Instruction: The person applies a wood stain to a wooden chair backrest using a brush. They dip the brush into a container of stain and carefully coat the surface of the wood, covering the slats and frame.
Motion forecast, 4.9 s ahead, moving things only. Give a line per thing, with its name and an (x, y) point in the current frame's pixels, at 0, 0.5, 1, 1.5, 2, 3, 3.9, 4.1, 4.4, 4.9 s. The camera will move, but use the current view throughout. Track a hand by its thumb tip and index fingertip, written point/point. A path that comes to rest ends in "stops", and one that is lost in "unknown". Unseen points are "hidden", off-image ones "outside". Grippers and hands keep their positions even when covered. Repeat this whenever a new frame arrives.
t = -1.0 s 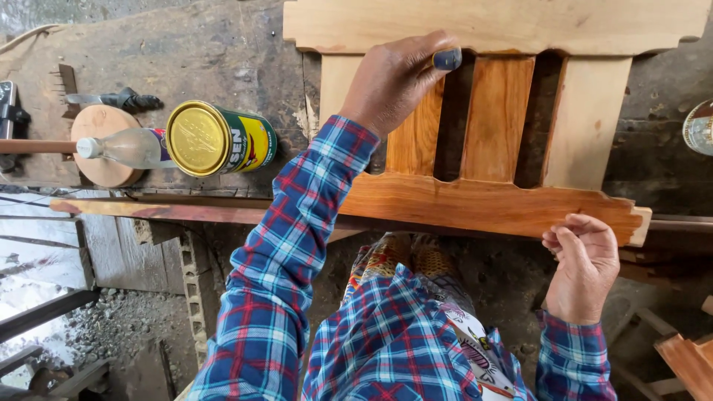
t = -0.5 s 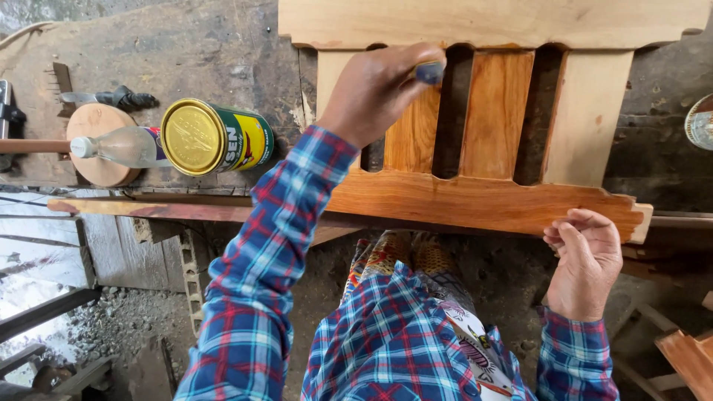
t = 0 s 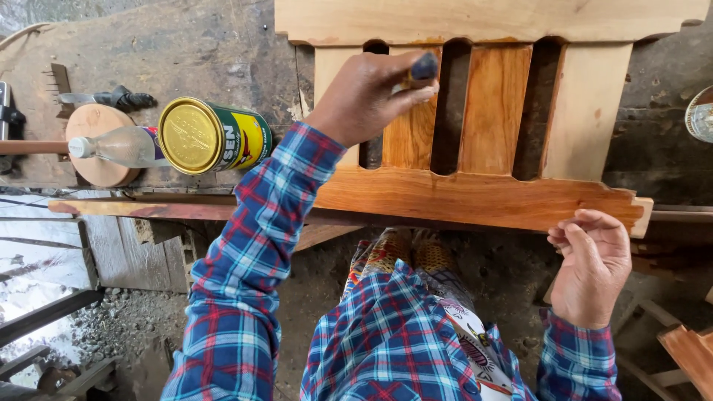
paintbrush with yellow and dark blue handle: (419, 74) (433, 63) (396, 61) (390, 81) (406, 78) (392, 93) (424, 91) (416, 87) (348, 61) (360, 103)
left hand: (431, 92)/(434, 77) (437, 65)/(441, 56) (411, 60)/(413, 43) (412, 92)/(405, 88) (421, 80)/(426, 65) (415, 112)/(410, 106) (445, 99)/(428, 93) (433, 87)/(416, 88) (365, 51)/(352, 52) (364, 93)/(365, 97)
right hand: (572, 224)/(580, 219) (566, 225)/(575, 219) (565, 221)/(573, 215) (564, 221)/(573, 214) (567, 226)/(575, 221) (567, 229)/(574, 224) (659, 238)/(673, 230) (646, 233)/(649, 221) (639, 227)/(636, 217) (652, 221)/(644, 230)

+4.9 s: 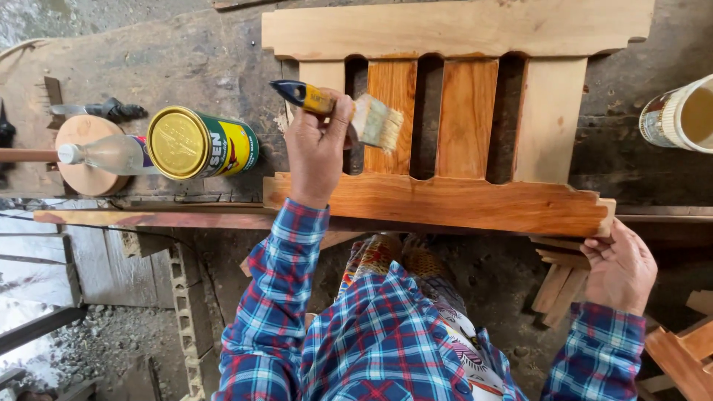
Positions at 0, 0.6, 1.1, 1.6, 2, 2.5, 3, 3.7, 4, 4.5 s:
paintbrush with yellow and dark blue handle: (340, 111) (286, 127) (304, 128) (308, 101) (315, 54) (369, 70) (389, 58) (309, 78) (310, 114) (293, 155)
left hand: (343, 101)/(345, 105) (300, 119)/(295, 123) (308, 117)/(304, 127) (310, 87)/(310, 102) (310, 37)/(315, 49) (380, 73)/(373, 65) (406, 68)/(396, 59) (331, 82)/(322, 74) (321, 111)/(326, 105) (305, 163)/(308, 152)
right hand: (617, 223)/(610, 231) (601, 236)/(600, 243) (610, 245)/(607, 257) (614, 251)/(611, 260) (614, 254)/(611, 263) (608, 246)/(604, 254) (611, 235)/(608, 248) (607, 232)/(610, 239) (610, 231)/(610, 234) (620, 242)/(616, 238)

